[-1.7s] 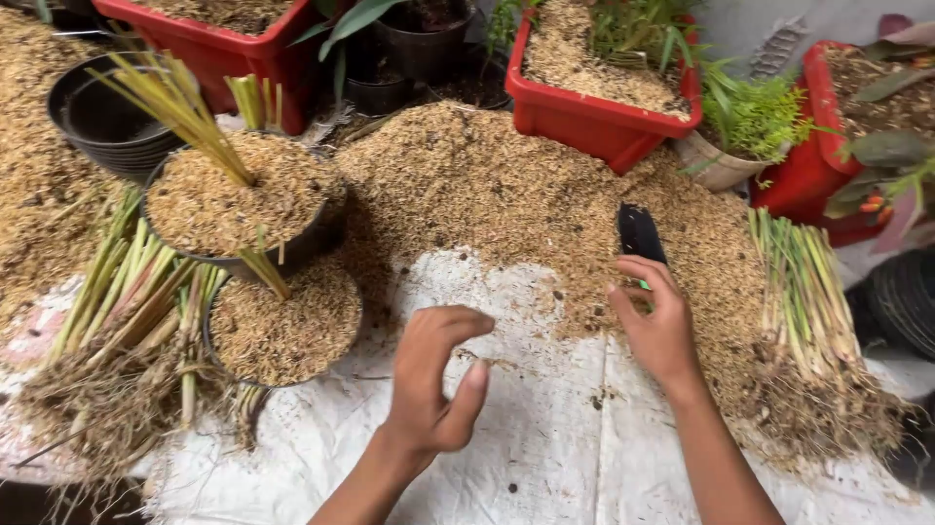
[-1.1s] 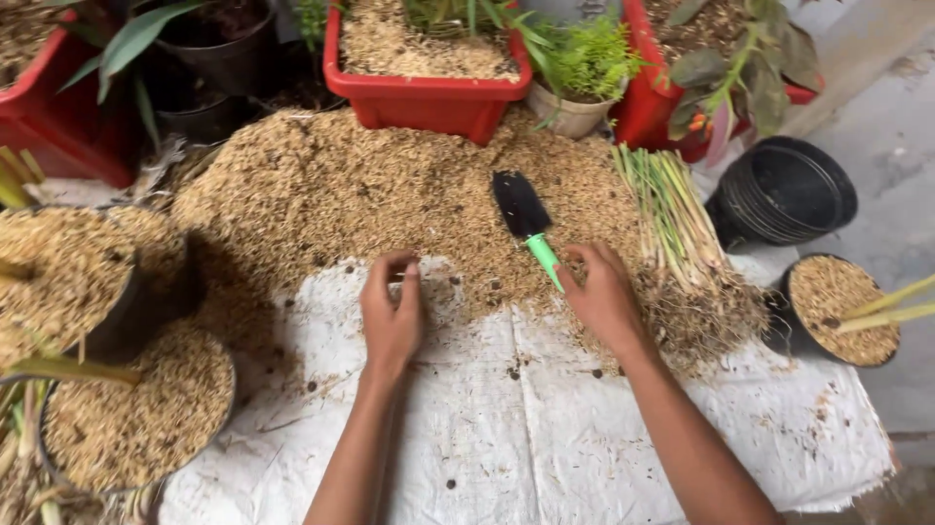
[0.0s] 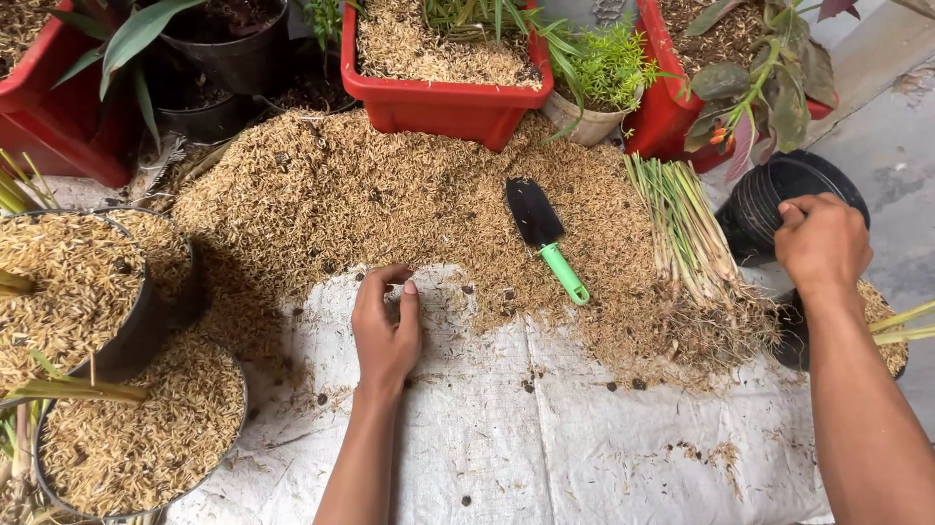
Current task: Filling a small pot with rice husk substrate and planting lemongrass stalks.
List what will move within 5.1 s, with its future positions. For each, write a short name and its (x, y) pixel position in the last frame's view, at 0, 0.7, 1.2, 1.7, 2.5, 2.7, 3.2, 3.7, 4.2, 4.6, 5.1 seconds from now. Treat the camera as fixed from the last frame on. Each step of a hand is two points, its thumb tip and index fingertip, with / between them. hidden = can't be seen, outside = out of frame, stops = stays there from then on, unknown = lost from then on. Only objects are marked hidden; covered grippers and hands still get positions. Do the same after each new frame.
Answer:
small black plastic pot: (808, 190) (820, 186) (851, 148) (761, 125) (499, 243) (447, 264) (437, 286) (431, 290) (413, 284) (393, 285) (390, 285)
black trowel with green handle: (545, 239) (545, 239) (545, 239) (545, 239) (545, 239) (545, 239) (545, 239) (540, 241) (552, 247) (568, 351) (536, 292)
left hand: (410, 284)/(409, 267) (405, 282)/(404, 266) (403, 281)/(401, 264) (401, 281)/(400, 261) (401, 274)/(403, 243) (383, 271)/(399, 236) (394, 291)/(391, 244) (385, 297)/(384, 244) (361, 306)/(365, 248) (337, 302)/(345, 247) (337, 305)/(342, 242)
right hand: (796, 212)/(788, 214) (819, 209)/(831, 201) (850, 197)/(869, 180) (771, 198)/(755, 179) (533, 289)/(511, 295) (483, 310)/(465, 319) (508, 294)/(503, 275) (548, 280)/(560, 264) (579, 283)/(577, 261) (612, 361)/(592, 355) (591, 303)/(564, 284)

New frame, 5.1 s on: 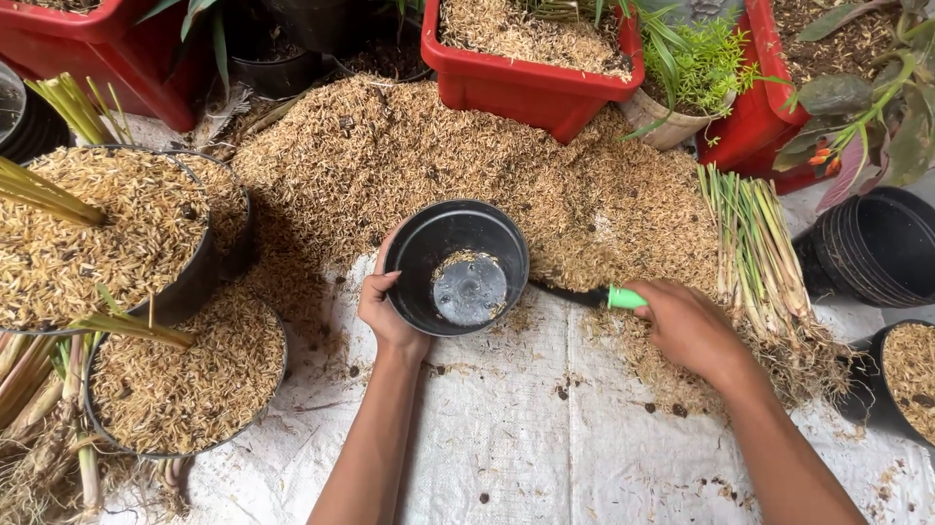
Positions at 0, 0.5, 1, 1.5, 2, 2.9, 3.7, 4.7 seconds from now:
small black plastic pot: (456, 268) (460, 272) (444, 286) (424, 312) (421, 310) (442, 297) (417, 291) (433, 278)
black trowel with green handle: (596, 298) (622, 228) (559, 289) (371, 232) (394, 218) (544, 216) (537, 320) (519, 212)
left hand: (396, 279)/(407, 216) (399, 277)/(412, 214) (365, 286)/(397, 241) (348, 295)/(401, 221) (348, 293)/(400, 224) (368, 288)/(410, 219) (347, 284)/(384, 215) (360, 289)/(386, 217)
right hand: (652, 318)/(625, 293) (660, 265)/(642, 246) (588, 303)/(571, 287) (485, 284)/(468, 270) (454, 276)/(452, 290) (564, 244)/(563, 245) (568, 339)/(562, 324) (540, 234)/(537, 241)

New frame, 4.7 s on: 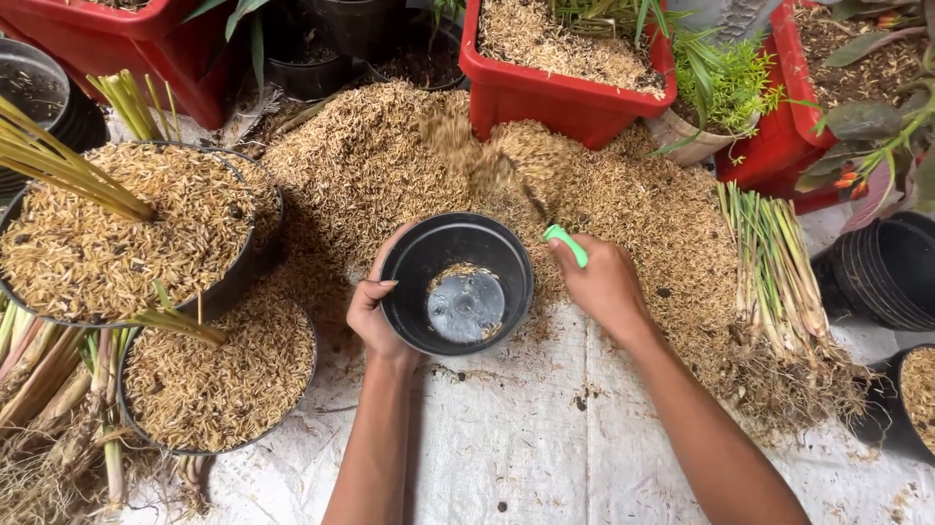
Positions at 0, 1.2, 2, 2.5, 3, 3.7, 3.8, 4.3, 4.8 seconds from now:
small black plastic pot: (457, 283) (459, 278) (463, 282) (486, 287) (492, 287) (499, 289) (503, 289) (517, 291) (517, 292)
black trowel with green handle: (544, 222) (609, 324) (582, 245) (645, 212) (668, 245) (645, 269) (644, 268) (698, 250) (728, 257)
left hand: (386, 291)/(413, 221) (398, 290)/(409, 223) (403, 288)/(418, 220) (434, 291)/(449, 224) (443, 286)/(457, 226) (453, 286)/(464, 229) (460, 288)/(469, 232) (467, 278)/(480, 235) (464, 281)/(462, 238)
right hand: (564, 245)/(559, 252) (639, 350)/(629, 339) (601, 260)/(619, 268) (670, 232)/(654, 260) (686, 265)/(663, 289) (667, 306)/(644, 312) (659, 310)/(648, 307) (687, 302)/(705, 281) (707, 302)/(735, 280)

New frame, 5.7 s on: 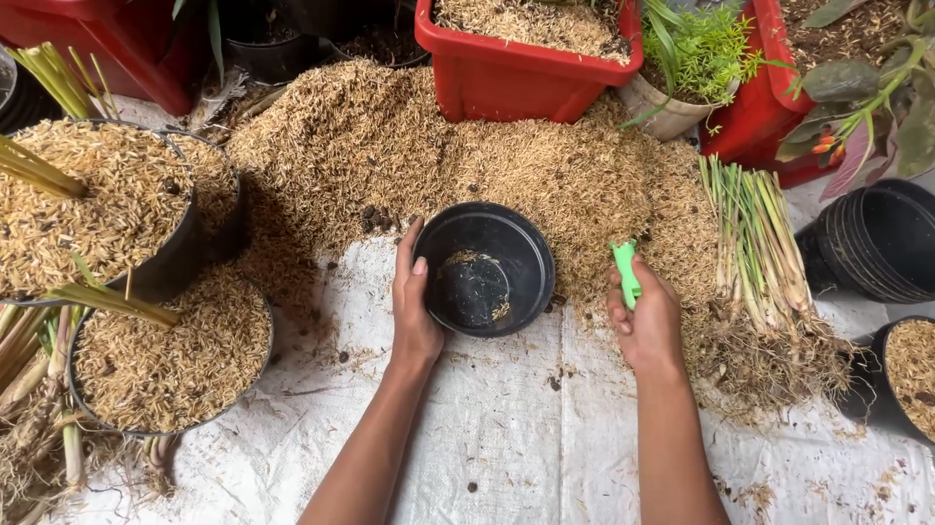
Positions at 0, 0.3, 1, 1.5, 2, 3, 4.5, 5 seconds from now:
black trowel with green handle: (622, 245) (639, 249) (584, 262) (565, 257) (605, 236) (627, 231) (625, 234) (596, 244)
left hand: (434, 261)/(432, 215) (440, 265)/(421, 211) (442, 268)/(440, 223) (442, 268)/(438, 221) (459, 273)/(439, 220) (469, 288)/(443, 223) (464, 261)/(451, 214) (464, 259)/(452, 214)
right hand: (639, 261)/(617, 259) (653, 272)/(634, 271) (609, 299)/(587, 271) (584, 314)/(587, 272) (617, 294)/(624, 256) (631, 279)/(645, 249) (644, 274)/(619, 265) (619, 290)/(605, 258)

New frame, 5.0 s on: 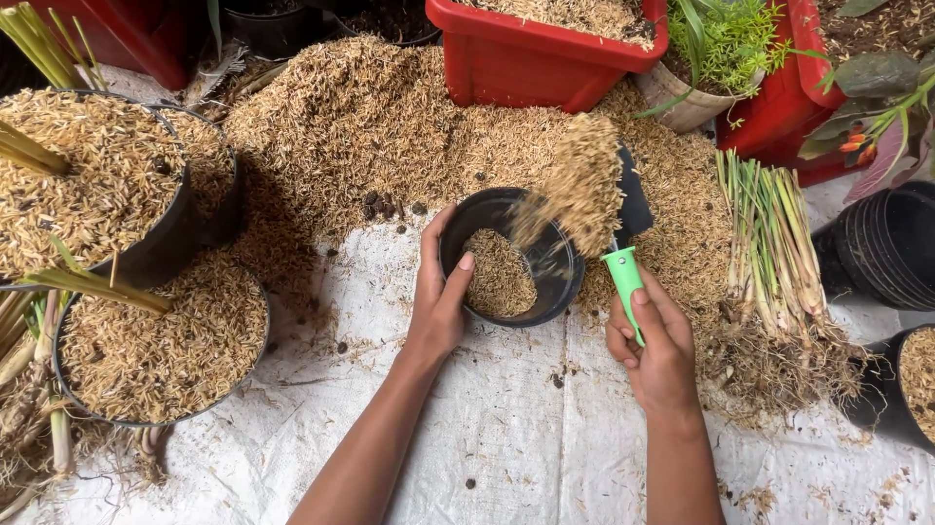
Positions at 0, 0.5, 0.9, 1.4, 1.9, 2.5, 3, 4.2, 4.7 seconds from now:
black trowel with green handle: (614, 241) (601, 246) (598, 283) (546, 265) (556, 257) (583, 278) (568, 276) (548, 276) (554, 257)
right hand: (637, 290)/(622, 255) (633, 296)/(632, 259) (653, 316)/(667, 279) (589, 263)/(578, 241) (597, 261)/(599, 251) (632, 261)/(627, 264) (611, 265)/(608, 263) (591, 266)/(585, 259) (602, 260)/(596, 246)

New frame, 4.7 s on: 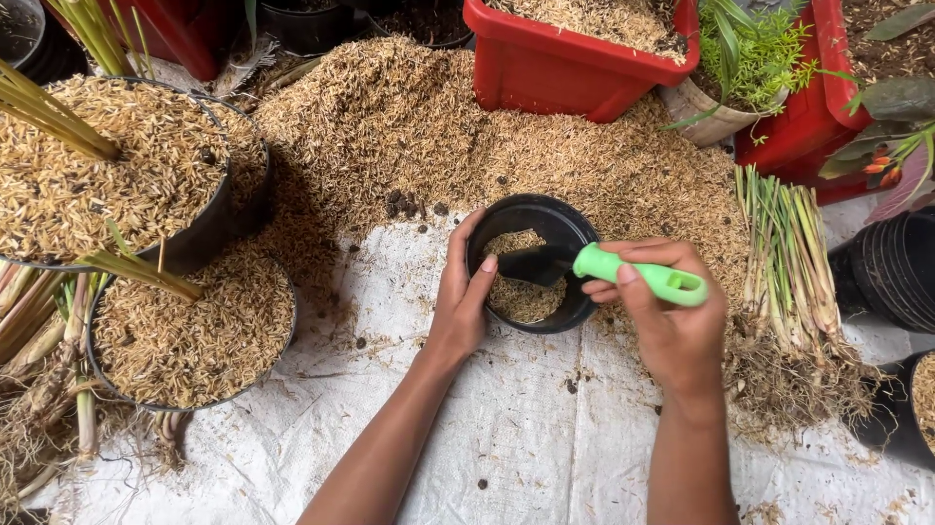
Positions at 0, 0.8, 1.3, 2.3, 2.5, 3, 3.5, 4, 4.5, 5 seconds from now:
black trowel with green handle: (577, 264) (586, 251) (609, 271) (582, 295) (577, 293) (572, 278) (558, 255) (547, 249) (581, 240) (573, 274)
left hand: (496, 255)/(489, 206) (497, 257)/(490, 206) (498, 258)/(491, 207) (499, 257)/(491, 206) (499, 254)/(494, 206) (486, 252)/(493, 208) stops
right hand: (626, 270)/(619, 256) (613, 260)/(620, 244) (648, 266)/(656, 260) (615, 269)/(604, 289) (611, 265)/(602, 286) (609, 244)/(601, 263) (598, 226)/(587, 241) (576, 226)/(570, 243) (612, 218)/(604, 233) (593, 256)/(589, 272)

